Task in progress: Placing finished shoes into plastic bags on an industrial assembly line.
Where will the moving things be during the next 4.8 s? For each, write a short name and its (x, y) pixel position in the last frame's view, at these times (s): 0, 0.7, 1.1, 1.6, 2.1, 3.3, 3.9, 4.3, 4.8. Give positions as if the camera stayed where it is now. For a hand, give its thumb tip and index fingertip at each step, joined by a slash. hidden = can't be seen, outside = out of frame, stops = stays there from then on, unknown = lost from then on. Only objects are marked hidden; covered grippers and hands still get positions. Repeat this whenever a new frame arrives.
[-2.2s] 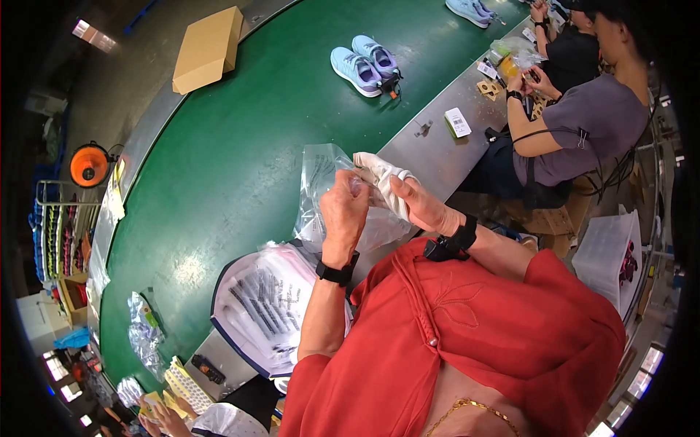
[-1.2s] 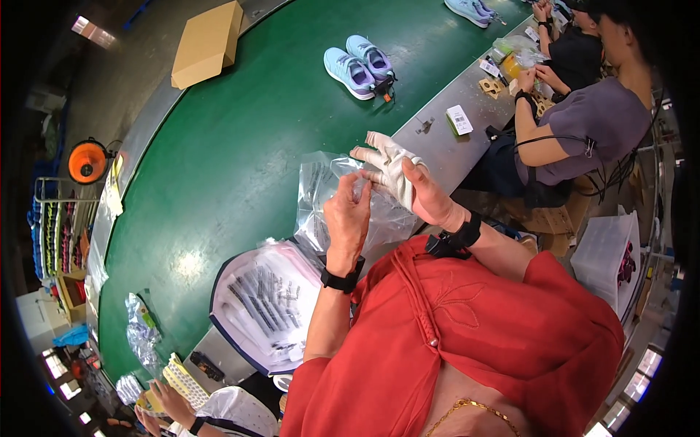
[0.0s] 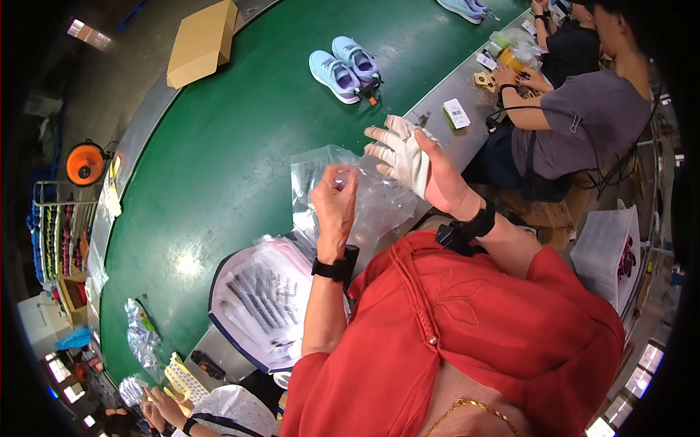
pair of light blue sneakers: (345, 70) (345, 70) (345, 70) (345, 70) (345, 70) (345, 70) (317, 94) (335, 62) (324, 122)
clear plastic bag: (345, 199) (336, 195) (331, 196) (330, 201) (346, 204) (318, 184) (273, 149) (269, 159) (300, 133)
white work glove: (406, 155) (395, 163) (396, 169) (419, 185) (423, 182) hidden (394, 200) stops
left hand: (355, 171)/(349, 171) (380, 195)/(381, 186) (381, 192)/(378, 187) (354, 191)/(350, 185) (347, 196)/(346, 189) (269, 163)/(268, 173) (229, 122)/(233, 135) (211, 141)/(219, 146) (329, 131)/(326, 130)
right hand: (422, 128)/(387, 122) (409, 145)/(378, 134) (391, 166)/(378, 148) (430, 178)/(412, 175) (443, 183)/(440, 188) (358, 209)/(356, 197) (320, 144)/(322, 127) (354, 63)/(352, 73) (349, 173)/(356, 154)

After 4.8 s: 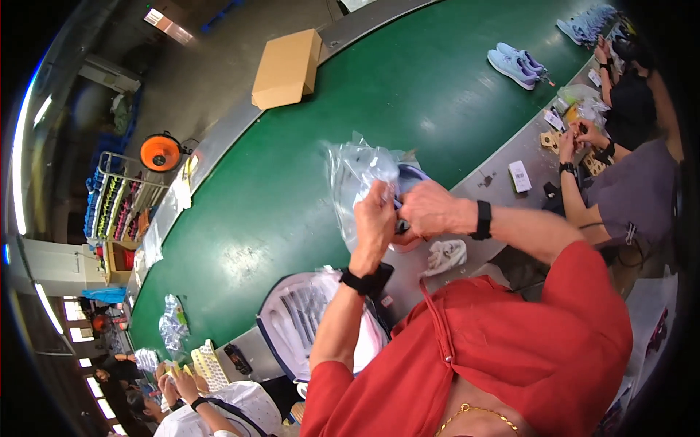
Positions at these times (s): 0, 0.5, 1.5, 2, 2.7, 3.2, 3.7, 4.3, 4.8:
pair of light blue sneakers: (385, 184) (369, 243) (366, 194) (348, 209) (275, 203) stops
clear plastic bag: (363, 186) (365, 241) (363, 192) (346, 206) (277, 204) stops
clear plastic bag: hidden (377, 155) (353, 199) (355, 190) (323, 200) (401, 194) (430, 210) (387, 215) (398, 217)
left hand: (389, 192)/(386, 190) (425, 190)/(422, 187) (377, 221)/(375, 220) (410, 223)/(402, 221) (294, 200)/(299, 201) (337, 183)/(341, 190) (461, 261)/(457, 266) (361, 207)/(357, 201) (360, 193)/(350, 185)
right hand: (400, 235)/(411, 217) (405, 273)/(408, 254) (377, 244)/(384, 228) (368, 247)/(363, 244) (343, 244)/(350, 249) (440, 183)/(452, 184) (418, 230)/(407, 216) (426, 226)/(411, 209) (420, 247)/(413, 236)

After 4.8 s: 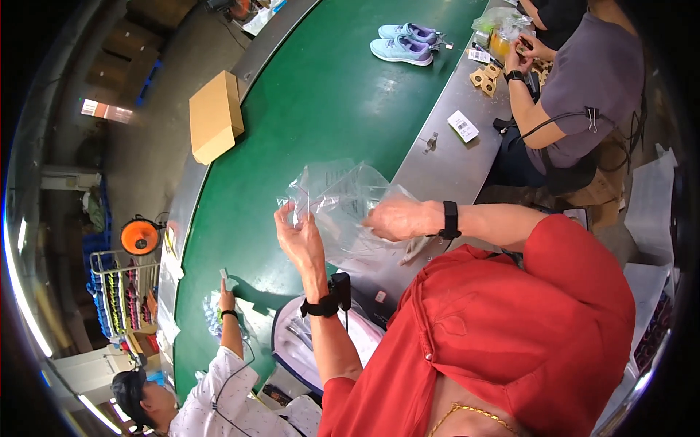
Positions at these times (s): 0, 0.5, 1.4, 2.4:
clear plastic bag: (352, 216) (373, 217) (388, 237) (387, 250)
left hand: (305, 209)/(294, 205) (332, 212)/(321, 213) (346, 229)/(333, 227) (345, 220)/(345, 224)
right hand: (386, 235)/(377, 227) (365, 230)/(343, 210) (348, 209)/(351, 205) (351, 213)/(343, 201)

